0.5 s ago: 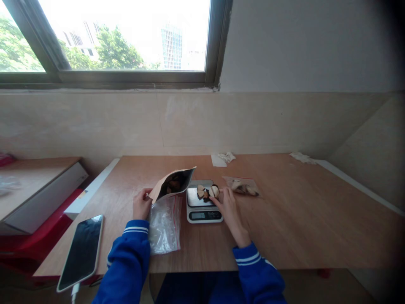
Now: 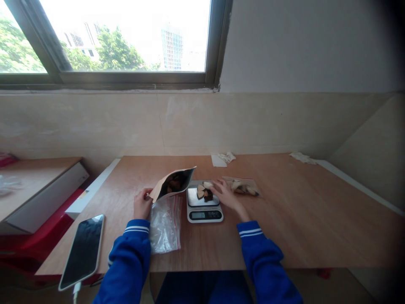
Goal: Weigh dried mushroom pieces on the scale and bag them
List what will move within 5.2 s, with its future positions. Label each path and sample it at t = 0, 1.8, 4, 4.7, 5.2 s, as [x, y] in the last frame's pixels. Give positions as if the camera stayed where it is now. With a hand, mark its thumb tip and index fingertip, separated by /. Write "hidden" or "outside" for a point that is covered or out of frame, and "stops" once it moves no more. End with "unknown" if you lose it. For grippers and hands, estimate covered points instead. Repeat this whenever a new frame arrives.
right hand: [212, 186]/[211, 181] [170, 204]/[165, 204] [170, 201]/[161, 194] [166, 212]/[159, 202] [198, 176]/[197, 161]

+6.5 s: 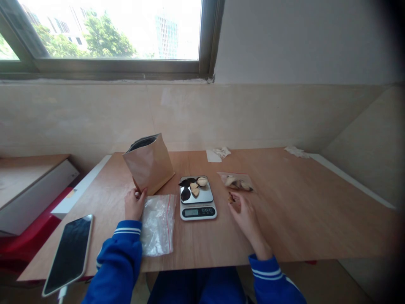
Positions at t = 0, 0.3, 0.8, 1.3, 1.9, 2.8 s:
clear zip bag with red seal: [158, 225] [158, 225] [158, 225] [156, 222] [161, 213] [167, 206]
curled brown mushroom piece: [232, 198] [233, 200] [235, 202] [238, 204] stops
left hand: [146, 189]/[142, 191] [142, 189]/[134, 184] [128, 194]/[128, 190] [173, 224]/[173, 211] [168, 224]/[168, 212] [152, 200]/[153, 198]
right hand: [230, 203]/[229, 194] [237, 210]/[233, 199] [227, 210]/[221, 201] [216, 228]/[207, 225] [177, 222]/[176, 211] [191, 195]/[192, 194]

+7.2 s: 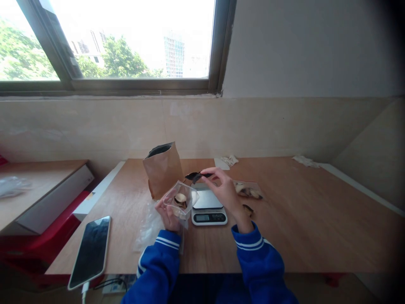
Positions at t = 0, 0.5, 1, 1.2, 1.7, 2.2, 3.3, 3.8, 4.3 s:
clear zip bag with red seal: [179, 201] [178, 201] [175, 202] [175, 201] [179, 198] [195, 201] [199, 226] [208, 216] [207, 220]
long dark mushroom piece: [196, 177] [185, 199] hidden hidden hidden hidden hidden hidden hidden
right hand: [204, 178]/[202, 174] [189, 194]/[186, 197] [182, 194]/[180, 194] [180, 197]/[177, 196] [192, 192]/[187, 186] [200, 209]/[198, 192] [223, 221]/[213, 222] [233, 202]/[225, 206] [235, 201]/[225, 206]

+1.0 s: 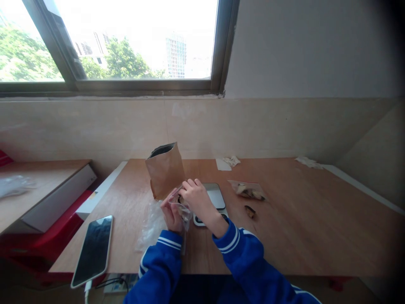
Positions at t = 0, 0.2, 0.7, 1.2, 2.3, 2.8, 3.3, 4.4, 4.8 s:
clear zip bag with red seal: [177, 203] [177, 202] [181, 198] [197, 202] [201, 227] [210, 217] [209, 220] stops
right hand: [184, 194]/[182, 194] [182, 198]/[179, 196] [194, 193]/[188, 187] [203, 210]/[200, 192] [226, 222]/[215, 222] [235, 203]/[227, 207] [237, 202]/[227, 207] [240, 204]/[233, 204] [240, 204]/[233, 205]

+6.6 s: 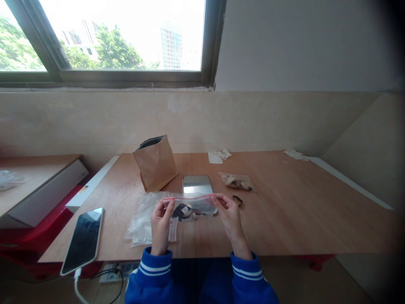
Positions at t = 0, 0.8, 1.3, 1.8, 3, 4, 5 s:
clear zip bag with red seal: [194, 208] [193, 209] [193, 209] [193, 210] [193, 213] [194, 215] [194, 216]
left hand: [174, 202]/[176, 203] [177, 205]/[176, 200] [178, 204]/[178, 202] [179, 205]/[179, 204] [183, 208]/[182, 204] [186, 208]/[186, 210] [194, 213]/[194, 211]
right hand: [213, 197]/[209, 197] [212, 197]/[209, 194] [209, 199]/[207, 199] [209, 199]/[210, 200] [204, 204]/[204, 203] [204, 206]/[204, 208] [199, 212]/[196, 208]

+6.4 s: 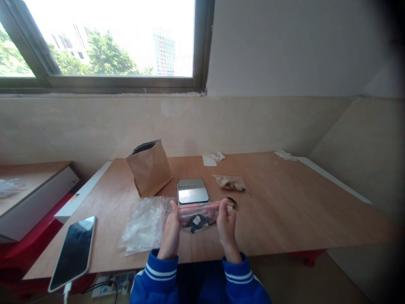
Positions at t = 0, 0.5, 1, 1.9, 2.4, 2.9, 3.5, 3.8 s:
brown paper pouch with red label: [150, 169] [150, 169] [150, 167] [162, 195] [164, 196] [162, 196] stops
clear zip bag with red seal: [199, 217] [234, 185] [232, 187] stops
curled brown mushroom piece: [232, 203] [232, 203] [228, 203] [205, 194] [193, 189] stops
right hand: [223, 199]/[209, 211] [254, 170]/[247, 172] [229, 202]/[227, 198] [188, 199]/[179, 203] unknown

